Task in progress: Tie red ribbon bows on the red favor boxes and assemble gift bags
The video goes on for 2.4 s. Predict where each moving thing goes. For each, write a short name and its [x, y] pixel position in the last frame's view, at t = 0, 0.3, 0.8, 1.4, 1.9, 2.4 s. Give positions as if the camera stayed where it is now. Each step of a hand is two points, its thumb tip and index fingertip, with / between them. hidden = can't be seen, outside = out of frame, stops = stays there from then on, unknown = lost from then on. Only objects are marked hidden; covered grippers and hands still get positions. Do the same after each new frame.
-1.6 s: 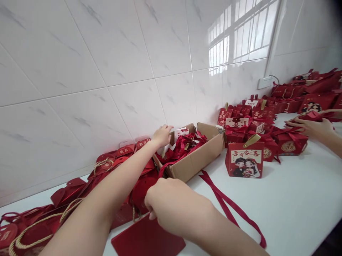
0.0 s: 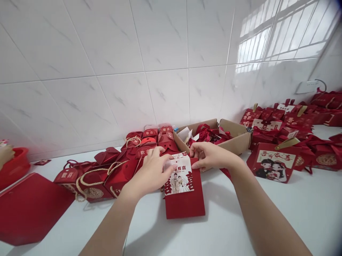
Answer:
plain red gift box: [184, 191] [184, 192] [186, 201] stops
white wedding couple card: [178, 176] [181, 179] [184, 192] [186, 195] stops
left hand: [177, 163]/[174, 164] [178, 168]/[178, 167] [181, 184]/[182, 189] [178, 186]/[183, 189] [178, 188]/[181, 190] [176, 190]/[178, 193]
right hand: [195, 168]/[193, 159] [200, 166]/[194, 160] [208, 179]/[201, 180] [192, 184]/[194, 186] stops

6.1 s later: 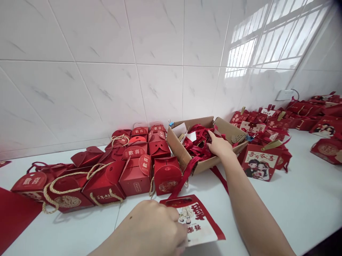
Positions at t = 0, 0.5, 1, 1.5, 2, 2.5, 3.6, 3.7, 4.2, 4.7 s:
plain red gift box: [192, 218] [192, 220] [193, 219] [193, 218] [192, 218] [192, 218] [183, 213] [180, 212] [171, 218] [166, 220]
white wedding couple card: [196, 224] [195, 225] [195, 224] [195, 223] [194, 223] [194, 223] [184, 204] [180, 202] [172, 208] [165, 215]
dark red handle strap: hidden hidden hidden hidden hidden hidden [196, 128] [187, 137] [162, 164] [161, 174]
left hand: [174, 239]/[176, 255] [173, 236]/[176, 255] [170, 238]/[175, 255] [173, 234]/[178, 247] [172, 236]/[178, 248] [172, 238]/[176, 251] [174, 194]/[172, 209] [173, 191]/[171, 204] [167, 191]/[165, 197] [157, 172]/[156, 177]
right hand: [208, 143]/[210, 133] [210, 148]/[205, 146] [210, 151]/[205, 148] [209, 145]/[203, 142] [210, 144]/[203, 139] [204, 136]/[206, 146] [214, 127]/[215, 124] [205, 137]/[205, 135] [171, 163]/[163, 161] [167, 165]/[167, 164]

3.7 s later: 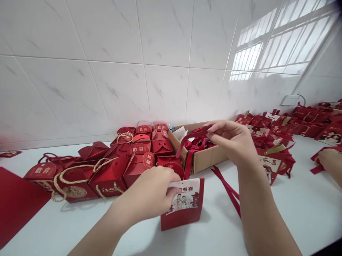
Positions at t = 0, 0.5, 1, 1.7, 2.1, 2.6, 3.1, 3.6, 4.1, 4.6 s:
plain red gift box: [183, 205] [174, 210] [170, 210] [170, 210] [170, 210] [170, 210] [170, 210] [178, 206] [182, 204] [184, 201]
white wedding couple card: [183, 196] [176, 201] [170, 205] [170, 205] [170, 205] [170, 205] [175, 202] [179, 200] [182, 196] [184, 194]
dark red handle strap: [191, 135] [166, 160] [165, 169] [167, 166] [172, 185] [173, 241] outside [206, 207] [204, 205] [210, 197]
left hand: [176, 186]/[173, 199] [170, 186]/[168, 191] [162, 167]/[160, 172] [162, 168]/[166, 169] [164, 181]/[172, 185] [177, 200]/[180, 210] [186, 218]/[185, 228] [176, 186]/[177, 191] [175, 182]/[176, 187] [177, 181]/[178, 186]
right hand: [209, 136]/[209, 134] [174, 160]/[167, 158] [170, 162]/[171, 160] [175, 173]/[173, 155] [180, 192]/[170, 180] [186, 213]/[183, 220] [194, 226]/[192, 239] [211, 206]/[208, 218] [212, 201]/[208, 216] [219, 193]/[211, 200]

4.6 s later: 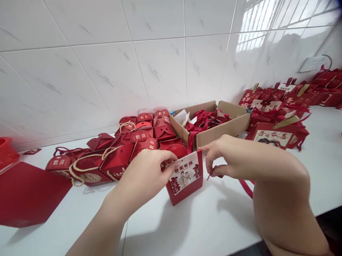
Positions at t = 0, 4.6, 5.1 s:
dark red handle strap: [211, 174] [206, 183] [205, 183]
left hand: [177, 162]/[179, 166] [175, 165]/[169, 177] [174, 165]/[169, 176]
right hand: [219, 169]/[211, 177] [208, 179]/[206, 189] [208, 179]/[206, 193]

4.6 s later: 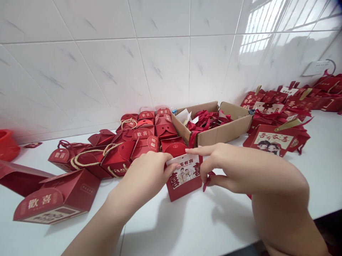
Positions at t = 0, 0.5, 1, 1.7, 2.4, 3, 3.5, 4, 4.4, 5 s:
plain red gift box: [184, 178] [184, 178] [183, 178] [175, 187] [177, 187] [182, 182] [187, 181] stops
white wedding couple card: [184, 171] [184, 171] [182, 171] [176, 181] [177, 180] [181, 174] [187, 178] stops
dark red handle strap: [207, 181] [207, 181] [207, 184] [183, 165] [184, 163] [185, 167] [190, 172] [191, 174] stops
left hand: [176, 162]/[170, 174] [176, 163]/[171, 173] [176, 164]/[165, 177] [175, 169]/[167, 177] [175, 168]/[167, 179] [184, 173]/[168, 172] [187, 174]/[185, 166] [187, 163]/[185, 169] [183, 166]/[186, 170] [181, 170]/[185, 169]
right hand: [209, 177]/[208, 187] [210, 177]/[207, 190] [211, 180]/[207, 191] [186, 164]/[184, 168] [186, 163]/[184, 167] [183, 161]/[189, 160] [189, 167]/[193, 166] [188, 170]/[195, 166] [189, 173]/[194, 166] [189, 168]/[197, 165]

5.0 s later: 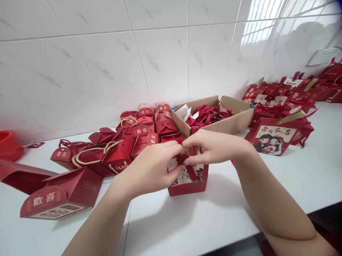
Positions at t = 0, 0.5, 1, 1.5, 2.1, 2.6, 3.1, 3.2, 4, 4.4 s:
plain red gift box: [188, 176] [186, 179] [171, 168] [166, 162] [173, 173] [184, 181] [187, 182] [187, 182] [188, 182] [184, 178]
white wedding couple card: [187, 173] [185, 175] [166, 158] [162, 152] [172, 165] [183, 173] [187, 175] [188, 175] [190, 175] [184, 171]
dark red handle strap: [190, 171] [190, 170] [174, 148] [173, 141] [184, 157] [193, 160] [197, 155] [197, 154] [191, 142] [188, 140]
left hand: [181, 166]/[184, 165] [187, 166]/[179, 165] [165, 143]/[147, 148] [159, 135]/[139, 142] [176, 151]/[159, 155] [188, 161]/[172, 160] [188, 160]/[178, 161] [189, 161]/[178, 163] [190, 163]/[181, 166] [183, 160]/[176, 165]
right hand: [189, 164]/[196, 161] [183, 159]/[195, 163] [179, 162]/[169, 131] [194, 139]/[198, 142] [194, 165]/[205, 170] [208, 166]/[220, 170] [212, 158]/[223, 163] [212, 153]/[220, 160] [192, 134]/[195, 125] [199, 134]/[187, 129]

